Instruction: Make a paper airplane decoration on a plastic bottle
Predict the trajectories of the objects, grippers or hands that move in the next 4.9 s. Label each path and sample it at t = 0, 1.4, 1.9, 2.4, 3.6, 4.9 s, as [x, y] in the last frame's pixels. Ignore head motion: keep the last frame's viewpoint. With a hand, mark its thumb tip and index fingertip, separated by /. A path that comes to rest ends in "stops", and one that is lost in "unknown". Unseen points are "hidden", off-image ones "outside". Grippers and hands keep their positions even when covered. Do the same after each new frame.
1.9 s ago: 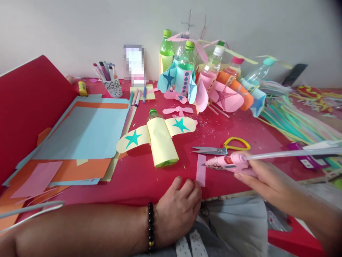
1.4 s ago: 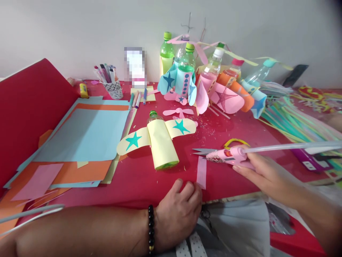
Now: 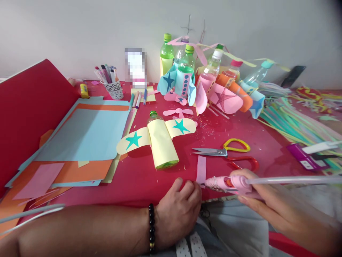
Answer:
pink hot glue gun: [233, 184] [234, 135] [224, 130] stops
pink paper strip with teal dots: [201, 171] [201, 173] [201, 179] [200, 184] [199, 193] [166, 128]
left hand: [199, 207]/[200, 195] [200, 204]/[199, 195] [201, 205]/[195, 203] [200, 210]/[192, 212] [188, 210]/[192, 217] [152, 120]/[148, 103]
right hand: [241, 201]/[228, 174] [236, 142]/[232, 136] [225, 135]/[226, 127] [231, 133]/[231, 125] [204, 203]/[203, 179] [191, 133]/[191, 132]

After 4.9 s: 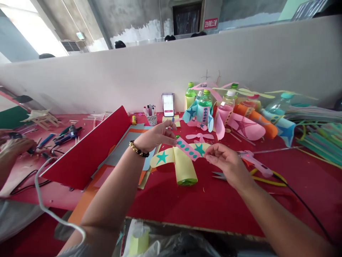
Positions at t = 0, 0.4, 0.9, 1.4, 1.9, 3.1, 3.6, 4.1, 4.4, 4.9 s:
left hand: [178, 143]/[176, 131] [180, 141]/[180, 130] [183, 140]/[183, 132] stops
right hand: [207, 155]/[208, 154] [196, 156]/[200, 155] [191, 159]/[192, 160] [192, 156]/[190, 156] [191, 158]/[188, 158] [193, 160]/[188, 162] [192, 160]/[186, 161] stops

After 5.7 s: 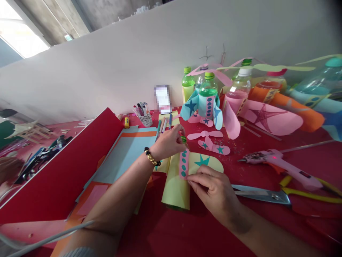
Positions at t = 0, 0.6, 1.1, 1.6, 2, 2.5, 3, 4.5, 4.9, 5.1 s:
yellow paper-wrapped bottle with star wings: [178, 179] [177, 179] [175, 179] [173, 178] [173, 177] [172, 176] [172, 177] [177, 180] [176, 184] [175, 186]
left hand: [182, 147]/[184, 137] [182, 147]/[185, 137] [182, 147]/[185, 138] [185, 147]/[185, 138] [188, 154]/[188, 139] [186, 152]/[188, 140] [193, 151]/[188, 140] [183, 184]/[186, 157] [183, 175]/[186, 153] [183, 164]/[189, 153]
right hand: [191, 178]/[183, 178] [188, 178]/[182, 179] [191, 178]/[182, 174] [190, 177]/[181, 171] [190, 178]/[181, 170] [189, 179]/[179, 172] [187, 184]/[178, 173] [186, 179]/[183, 160] [186, 180]/[183, 160] [189, 182]/[185, 164]

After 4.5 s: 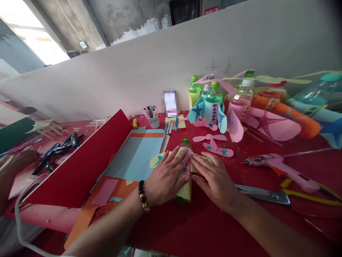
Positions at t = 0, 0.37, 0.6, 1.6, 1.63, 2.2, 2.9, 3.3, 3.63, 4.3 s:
pink paper strip with teal dots: [187, 161] [186, 164] [185, 163] [181, 158] [181, 158] [184, 160] [179, 165] [180, 165] stops
yellow paper-wrapped bottle with star wings: [184, 177] [183, 180] [182, 181] [179, 174] [180, 174] [182, 173] [175, 178] [174, 179] [175, 177] [177, 175]
left hand: [190, 179]/[193, 155] [190, 171]/[193, 152] [191, 162]/[196, 153] [184, 155]/[188, 146] [184, 154]/[188, 145] [185, 147]/[187, 147] [183, 146]/[184, 148] [183, 145]/[184, 147] [181, 141]/[182, 144] [174, 214]/[177, 191]
right hand: [193, 175]/[190, 158] [193, 176]/[190, 158] [196, 178]/[192, 162] [198, 179]/[192, 168] [198, 179]/[193, 168] [198, 182]/[192, 169] [189, 197]/[181, 180] [185, 213]/[177, 183] [203, 186]/[196, 174] [219, 154]/[214, 143]

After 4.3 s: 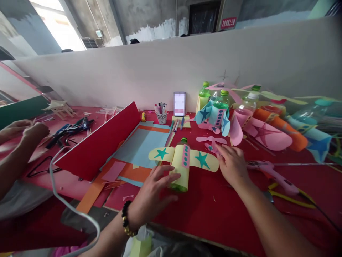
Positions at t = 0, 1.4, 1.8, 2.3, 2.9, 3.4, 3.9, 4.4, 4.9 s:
pink hot glue gun: [266, 168] [266, 168] [268, 168] [269, 168] [269, 196] [265, 200] [265, 217] [258, 217] [257, 214]
pink paper tail wing with stars: [214, 148] [216, 210] [215, 211] [217, 213] [219, 213] stops
left hand: [176, 194]/[181, 176] [212, 243]/[219, 227] [216, 245]/[219, 221] [215, 245]/[219, 222] [216, 245]/[217, 221] stops
right hand: [219, 153]/[216, 143] [222, 214]/[205, 189] [269, 176]/[273, 174] [272, 179]/[272, 173] [270, 219]/[270, 222] [259, 220]/[261, 220] [256, 237]/[253, 217] [252, 235]/[248, 218] [252, 237]/[246, 218]

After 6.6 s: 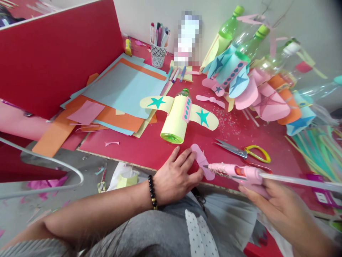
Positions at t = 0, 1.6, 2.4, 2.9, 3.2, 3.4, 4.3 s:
pink hot glue gun: [245, 174] [260, 166] [248, 133] stops
pink paper tail wing with stars: [203, 162] [203, 162] [202, 169] [203, 170] [204, 170] [203, 169] [182, 117]
left hand: [197, 181]/[203, 171] [197, 180]/[203, 171] [198, 182]/[201, 170] [186, 161]/[204, 153] [195, 160]/[202, 156] [196, 158]/[200, 157] [173, 108]/[166, 100]
right hand: [240, 187]/[237, 177] [254, 183]/[252, 168] [249, 138]/[246, 137] [214, 187]/[220, 172] [208, 186]/[207, 181] [210, 186]/[206, 182] [197, 122]/[199, 119]

